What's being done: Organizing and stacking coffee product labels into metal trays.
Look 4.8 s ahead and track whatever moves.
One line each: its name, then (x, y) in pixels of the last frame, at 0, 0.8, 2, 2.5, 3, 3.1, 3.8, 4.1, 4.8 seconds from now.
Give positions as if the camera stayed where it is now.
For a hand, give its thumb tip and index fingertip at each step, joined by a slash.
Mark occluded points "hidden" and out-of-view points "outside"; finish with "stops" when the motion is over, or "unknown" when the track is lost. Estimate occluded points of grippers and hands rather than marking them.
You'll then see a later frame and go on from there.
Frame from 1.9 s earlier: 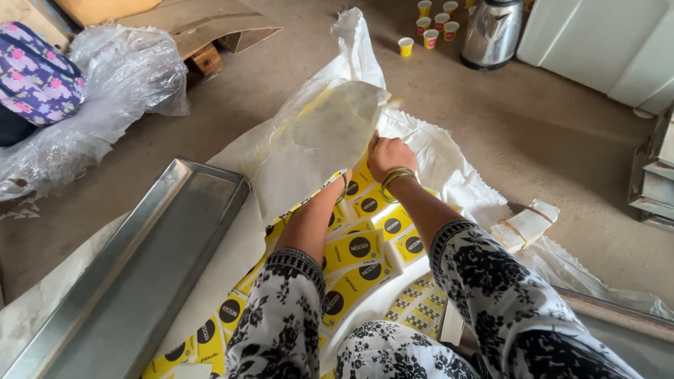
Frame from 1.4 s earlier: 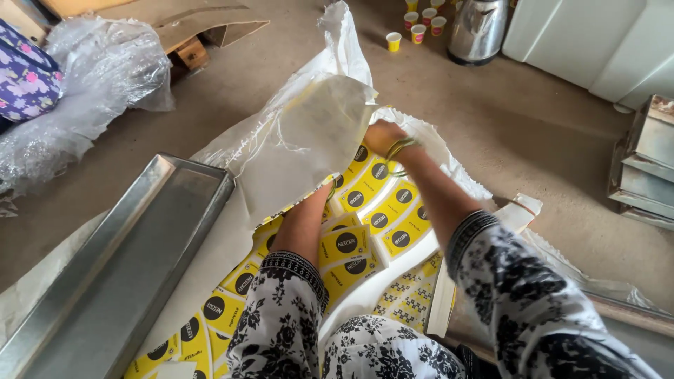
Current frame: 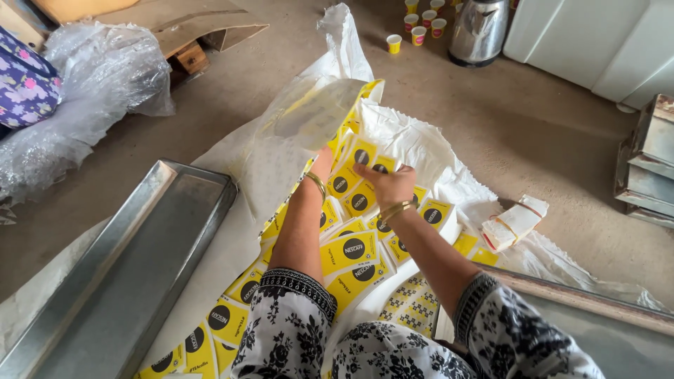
stack of yellow Nescafe labels: (361, 185) (392, 186) outside outside outside outside outside outside outside
translucent printed cover sheet: (300, 142) (299, 139) (281, 129) stops
left hand: (324, 135)/(319, 130) (318, 137)/(312, 125) outside outside outside/(300, 373) outside/(313, 377) outside/(363, 345) (375, 378)/(361, 337) outside/(303, 351)
right hand: (357, 166)/(367, 165) (416, 175)/(427, 166) outside outside outside outside outside/(409, 337) outside/(383, 361) outside/(373, 358)

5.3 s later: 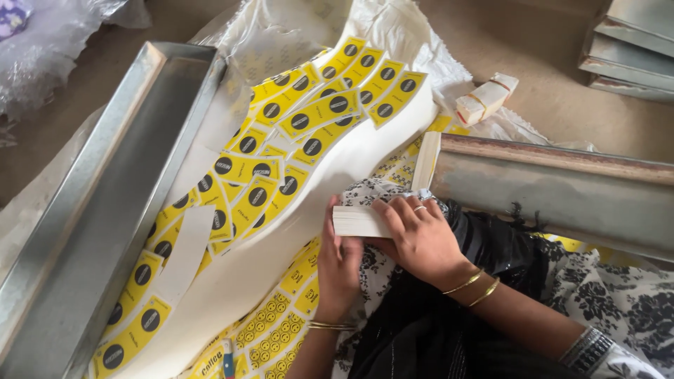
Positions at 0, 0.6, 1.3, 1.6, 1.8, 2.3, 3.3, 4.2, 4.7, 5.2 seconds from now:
stack of yellow Nescafe labels: (366, 221) (467, 159) (429, 169) (424, 170) (427, 168) stops
stack of yellow Nescafe labels: hidden hidden hidden hidden hidden hidden hidden (318, 62) (316, 57) (327, 41)
translucent printed cover sheet: (284, 37) (284, 37) (284, 37) (284, 37) (284, 37) (284, 37) (284, 37) (269, 39) (263, 37) (253, 42)
left hand: (340, 237)/(324, 200) (446, 127)/(434, 96) (429, 179)/(428, 178) (416, 177)/(425, 149) (422, 173)/(434, 146) (427, 173)/(443, 147) (391, 64)/(376, 45) (313, 73)/(298, 42) (323, 55)/(314, 20) (319, 54)/(317, 20)
right hand: (371, 240)/(379, 200) (468, 157)/(482, 161) (442, 164)/(452, 157) (440, 165)/(450, 156) (447, 160)/(452, 152) (443, 172)/(454, 151) (472, 146)/(472, 135) (332, 70)/(326, 65) (326, 55)/(336, 52) (322, 38)/(324, 35)

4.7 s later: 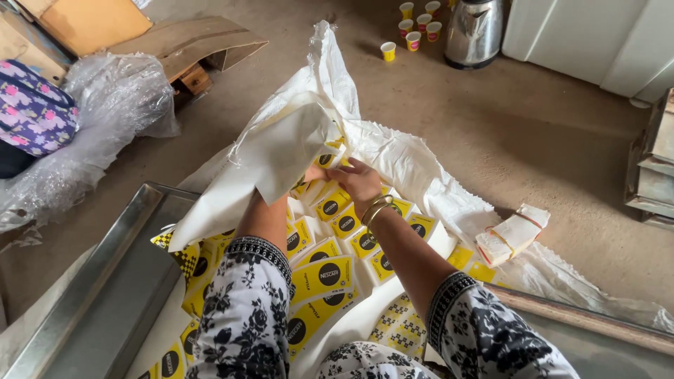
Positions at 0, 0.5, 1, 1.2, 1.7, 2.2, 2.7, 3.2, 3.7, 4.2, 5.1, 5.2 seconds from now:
stack of yellow Nescafe labels: (321, 174) (332, 158) (328, 158) (346, 151) outside outside outside outside outside outside outside outside
translucent printed cover sheet: (265, 160) (259, 159) (249, 151) (257, 158) (232, 197) stops
left hand: (326, 175)/(318, 140) (324, 170)/(323, 136) (303, 130)/(304, 112) (303, 127)/(300, 111) outside/(438, 315) outside outside outside outside outside outside outside
right hand: (331, 172)/(344, 162) (325, 162)/(328, 155) (321, 165)/(318, 148) (336, 164)/(340, 149) (514, 373)/(483, 354) outside outside outside outside outside outside outside

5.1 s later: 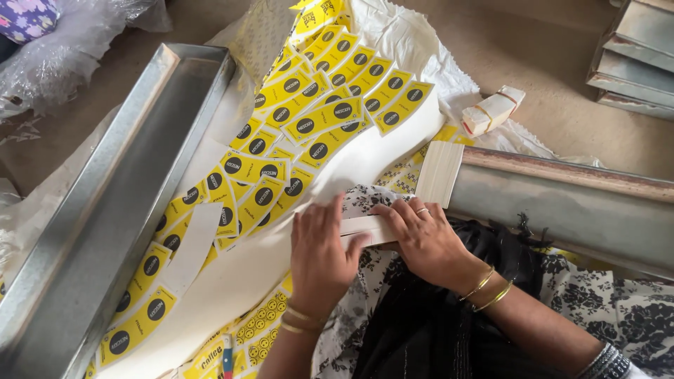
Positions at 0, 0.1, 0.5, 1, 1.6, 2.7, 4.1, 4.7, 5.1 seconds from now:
stack of yellow Nescafe labels: (366, 231) (367, 231) (360, 226) (356, 234) (514, 188) (484, 168) (461, 119) stops
translucent printed cover sheet: (258, 44) (258, 44) (258, 44) (258, 44) (258, 44) (258, 44) (258, 44) (272, 10) (278, 12)
left hand: (365, 224)/(340, 193) (374, 253)/(348, 202) (344, 234)/(348, 206) (323, 252)/(308, 211) (460, 151)/(454, 120) (448, 184)/(470, 153) (339, 34)/(344, 37) (360, 28)/(340, 40) (363, 36)/(346, 44)
right hand: (398, 239)/(378, 203) (395, 239)/(375, 204) (371, 240)/(361, 197) (369, 246)/(366, 205) (501, 187)/(513, 182) (474, 165)/(480, 160) (426, 120)/(423, 114) (342, 83)/(349, 63) (344, 83)/(351, 63)

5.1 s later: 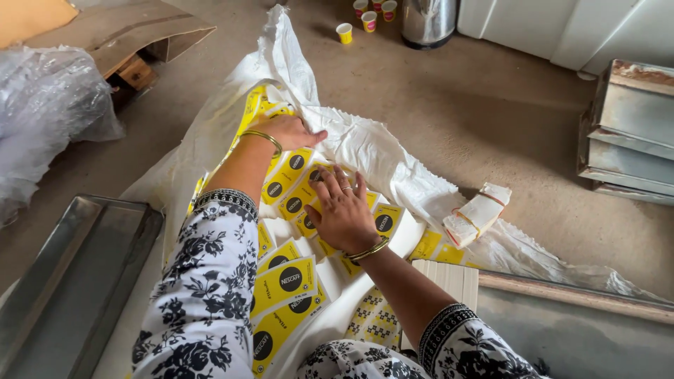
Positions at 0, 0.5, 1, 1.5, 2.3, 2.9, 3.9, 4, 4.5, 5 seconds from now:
translucent printed cover sheet: (211, 142) (207, 141) (214, 145) (183, 122) (208, 139) (228, 140) (204, 141) (203, 142) (216, 148) (232, 141)
left hand: (327, 141)/(310, 146) (329, 137)/(307, 142) (326, 133)/(302, 141) (301, 160)/(302, 149) (273, 167)/(297, 140) (284, 164)/(308, 141) (280, 172)/(303, 147) (279, 172)/(299, 147) (281, 171)/(299, 146) (304, 164)/(315, 147)
right hand: (308, 208)/(315, 180) (305, 211)/(312, 175) (306, 209)/(313, 170) (302, 211)/(306, 167) (307, 209)/(305, 165) (292, 174)/(317, 122) (308, 156)/(318, 151) (308, 156)/(318, 149) (310, 156)/(320, 149) (360, 159)/(365, 153)

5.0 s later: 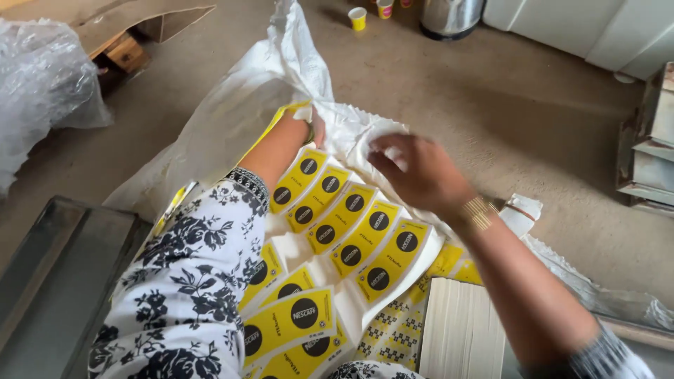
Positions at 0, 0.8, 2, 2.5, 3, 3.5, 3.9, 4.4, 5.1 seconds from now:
stack of yellow Nescafe labels: (379, 251) (401, 257) (388, 269) (382, 263) (380, 240) (373, 214) (374, 235) outside outside
translucent printed cover sheet: (232, 132) (218, 234) stops
left hand: (309, 155)/(320, 137) (421, 254)/(408, 246) (341, 234)/(370, 212) (346, 220)/(372, 201) (346, 185)/(353, 173) (345, 185)/(347, 174) (360, 213)/(364, 196) (367, 228)/(371, 196) outside
right hand: (372, 155)/(376, 148) (457, 234)/(439, 223) (396, 267)/(397, 240) (399, 251)/(400, 229) (379, 194)/(411, 212) (351, 249)/(392, 240) (349, 241)/(392, 238) outside outside

